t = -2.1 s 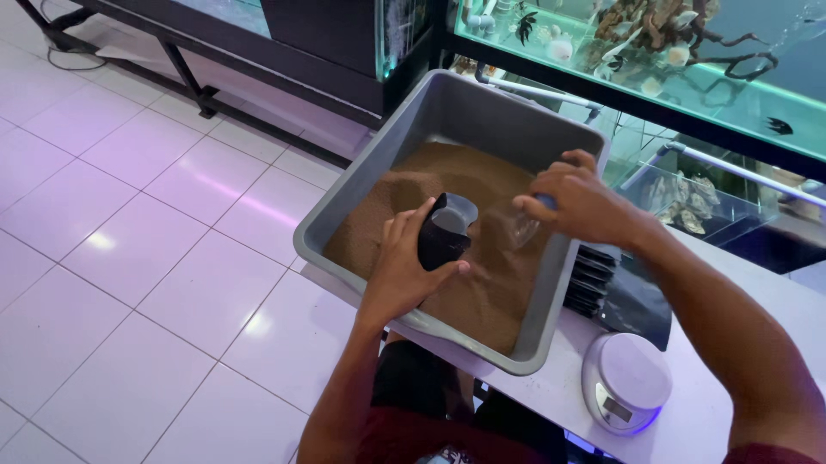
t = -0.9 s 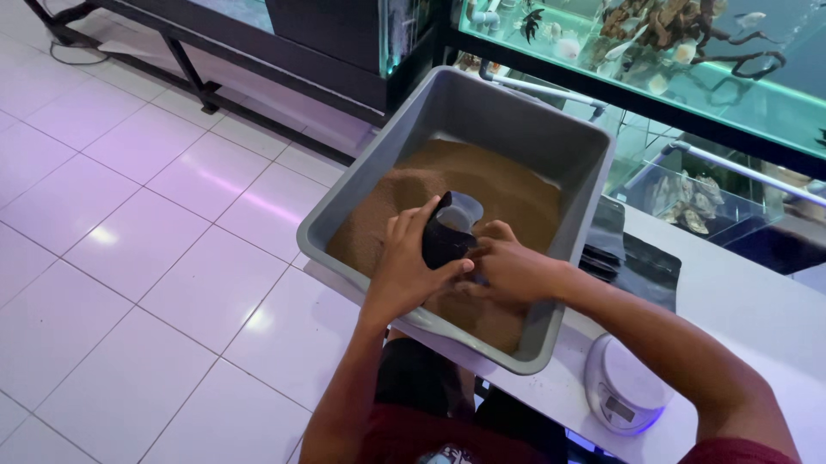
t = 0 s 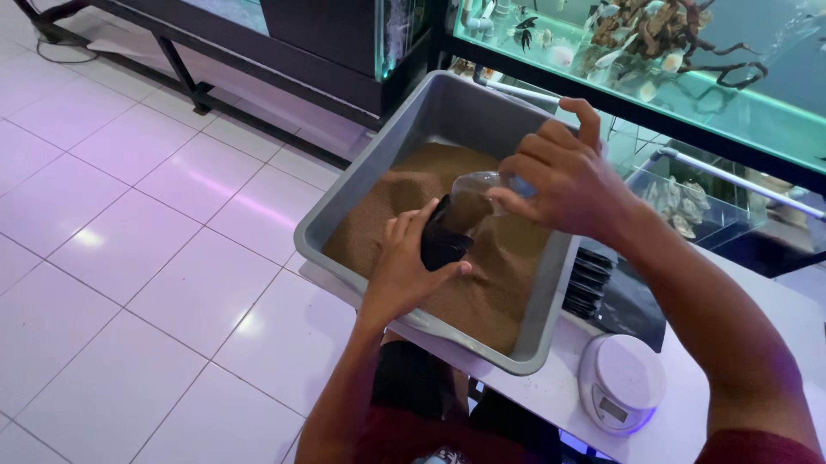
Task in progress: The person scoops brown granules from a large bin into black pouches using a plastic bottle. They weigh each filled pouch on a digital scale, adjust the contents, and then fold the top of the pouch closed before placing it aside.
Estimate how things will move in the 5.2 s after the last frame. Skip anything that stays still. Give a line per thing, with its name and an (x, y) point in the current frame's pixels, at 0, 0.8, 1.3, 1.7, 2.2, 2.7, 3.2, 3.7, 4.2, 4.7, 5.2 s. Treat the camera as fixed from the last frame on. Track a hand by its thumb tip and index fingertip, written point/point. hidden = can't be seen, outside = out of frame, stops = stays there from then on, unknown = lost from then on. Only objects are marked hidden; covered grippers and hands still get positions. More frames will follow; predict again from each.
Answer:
clear plastic bottle scoop with blue cap: (483, 192) (481, 281) (530, 180) (492, 187) (490, 280) (525, 228) (490, 178) (479, 265) (508, 246) (496, 180) (484, 231)
right hand: (488, 195)/(512, 178) (479, 293)/(497, 285) (538, 156)/(549, 171) (500, 190)/(519, 175) (493, 290)/(511, 280) (515, 209)/(535, 217) (496, 183)/(513, 159) (469, 272)/(488, 255) (498, 232)/(516, 239) (507, 170)/(521, 163) (490, 229)/(509, 211)

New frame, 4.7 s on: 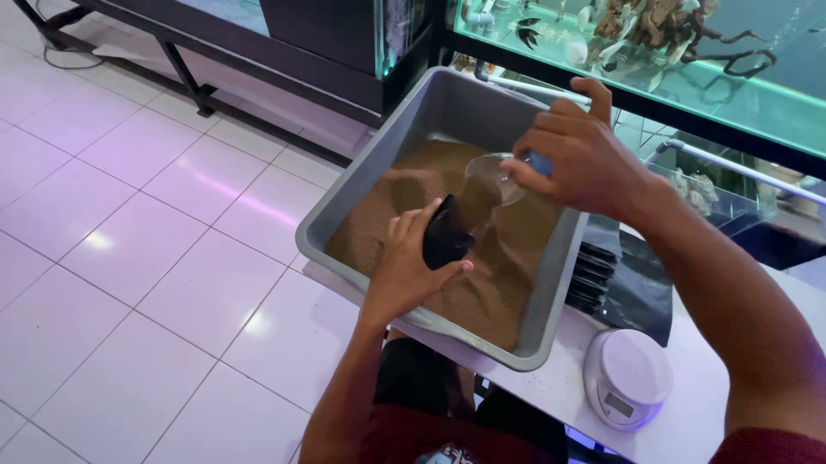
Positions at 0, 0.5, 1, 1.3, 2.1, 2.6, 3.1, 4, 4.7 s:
black stand-up pouch: (447, 238) (448, 239) (449, 240) (449, 240) (448, 239) (447, 240) (454, 264) (472, 276) (460, 236)
clear plastic bottle scoop with blue cap: (498, 178) (487, 229) (493, 264) (528, 193) (492, 256) (484, 280) (502, 283) stops
left hand: (469, 266)/(439, 200) (472, 269)/(438, 199) (470, 271)/(439, 201) (473, 273)/(440, 200) (472, 273)/(439, 200) (468, 274)/(441, 202) (461, 241)/(441, 199) (446, 246)/(458, 238) (424, 221)/(424, 224)
right hand: (508, 167)/(522, 160) (492, 227)/(512, 208) (489, 266)/(505, 262) (530, 169)/(546, 184) (506, 265)/(521, 241) (479, 266)/(481, 252) (478, 273)/(486, 255) (492, 266)/(502, 257) (491, 274)/(498, 272)

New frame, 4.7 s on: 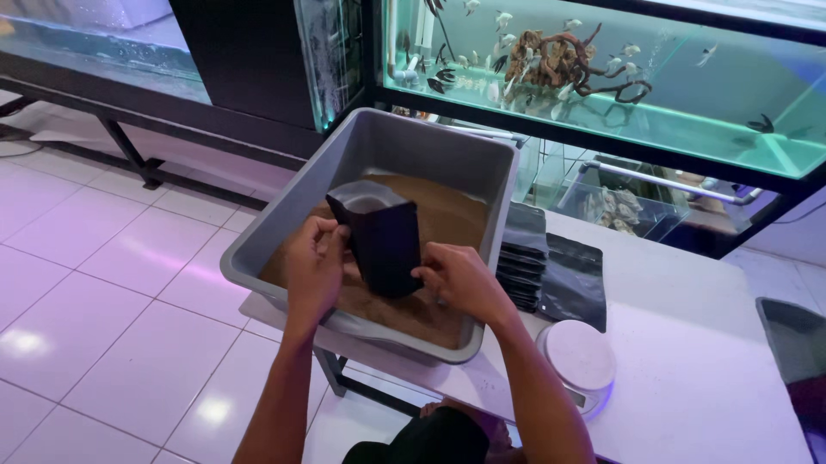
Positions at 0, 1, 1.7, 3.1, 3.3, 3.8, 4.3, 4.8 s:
black stand-up pouch: (381, 240) (580, 270) (704, 432) (643, 361) (616, 343) (609, 340) stops
left hand: (343, 229)/(345, 233) (552, 246)/(550, 251) (680, 399)/(684, 397) (611, 353)/(611, 348) (581, 337)/(583, 328) (575, 332)/(580, 316) (561, 331)/(564, 319) (579, 340)/(580, 321)
right hand: (415, 274)/(423, 271) (603, 317)/(606, 315) outside/(711, 461) (643, 396)/(648, 390) (623, 377)/(624, 368) (624, 374)/(642, 360) (634, 382)/(645, 365) (629, 380)/(634, 370)

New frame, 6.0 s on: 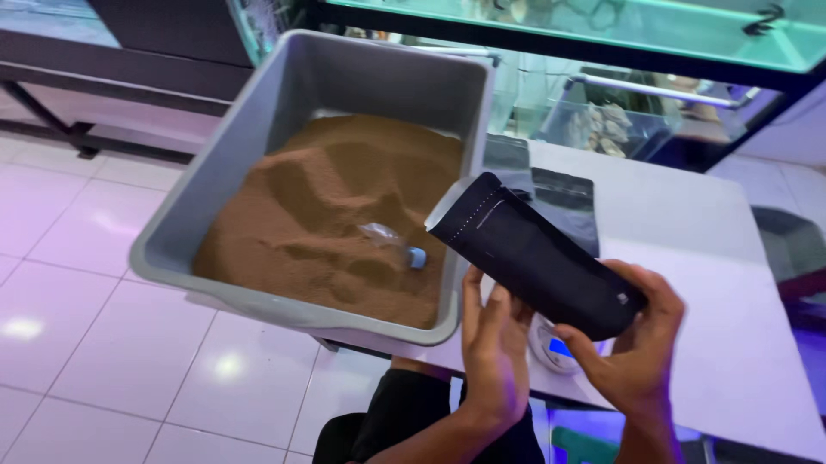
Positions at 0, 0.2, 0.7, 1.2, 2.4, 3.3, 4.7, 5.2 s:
black stand-up pouch: (536, 258) (525, 246) (505, 238) (500, 238) (587, 253) (603, 285) (571, 267) (563, 259)
left hand: (502, 289)/(493, 255) (496, 280)/(482, 237) (491, 276)/(469, 237) (489, 276)/(466, 240) (559, 273)/(543, 222) (575, 289)/(568, 246) (528, 267)/(529, 266) (525, 259)/(522, 263)
right hand: (558, 328)/(636, 270) (558, 316)/(641, 262) (537, 297)/(604, 231) (535, 292)/(591, 222) (549, 309)/(586, 281) (611, 322)/(636, 293) (572, 356)/(615, 297) (568, 360)/(594, 299)

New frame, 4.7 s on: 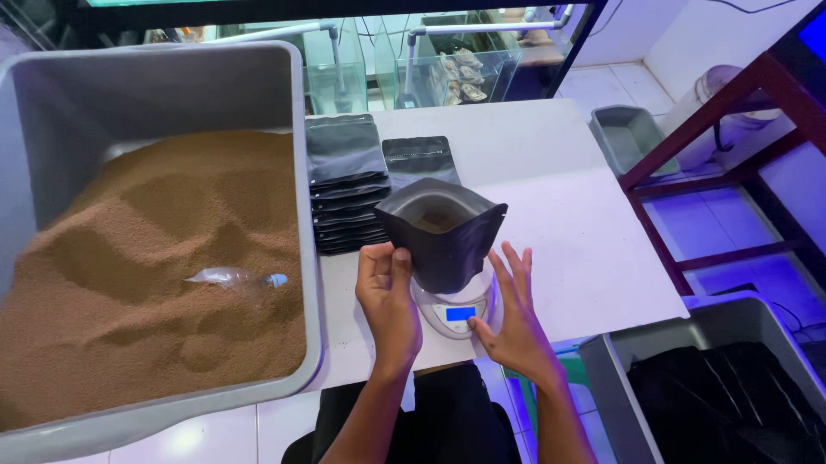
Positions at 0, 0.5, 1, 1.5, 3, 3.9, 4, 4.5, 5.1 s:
black stand-up pouch: (443, 236) (431, 232) (442, 230) (472, 228) (477, 233) (399, 231) (393, 228) (367, 222) (360, 227)
left hand: (397, 255)/(399, 252) (387, 249)/(387, 253) (396, 249)/(394, 250) (429, 242)/(429, 243) (432, 249)/(428, 235) (366, 269)/(351, 264) (359, 273)/(339, 250) (343, 280)/(318, 242) (350, 284)/(316, 241)
right hand: (472, 318)/(489, 250) (469, 323)/(472, 259) (496, 298)/(486, 255) (493, 295)/(505, 247) (494, 299)/(500, 254) (429, 298)/(490, 226) (427, 296)/(489, 222) (413, 275)/(450, 178) (409, 275)/(442, 178)

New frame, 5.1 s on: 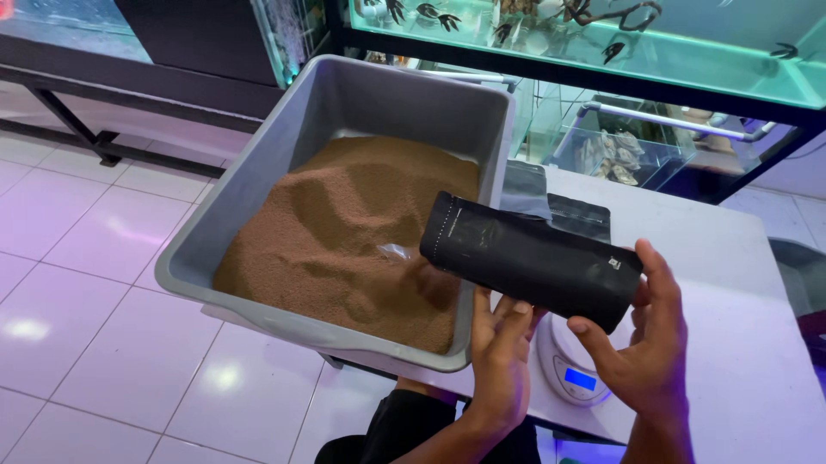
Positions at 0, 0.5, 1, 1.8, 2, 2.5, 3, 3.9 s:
black stand-up pouch: (530, 262) (521, 254) (607, 290) (626, 323) (629, 323) (631, 322) (631, 318) (550, 275)
left hand: (527, 306)/(501, 259) (524, 305)/(490, 252) (562, 300)/(579, 268) (583, 322)/(598, 287) (579, 319)/(593, 284) (586, 314)/(583, 281) (582, 312)/(587, 302) (530, 306)/(517, 276)
right hand: (573, 321)/(645, 248) (564, 321)/(615, 276) (577, 349)/(624, 312) (628, 354)/(657, 316) (665, 364)/(679, 321) (643, 369)/(665, 335) (637, 348)/(642, 345) (585, 350)/(661, 305)

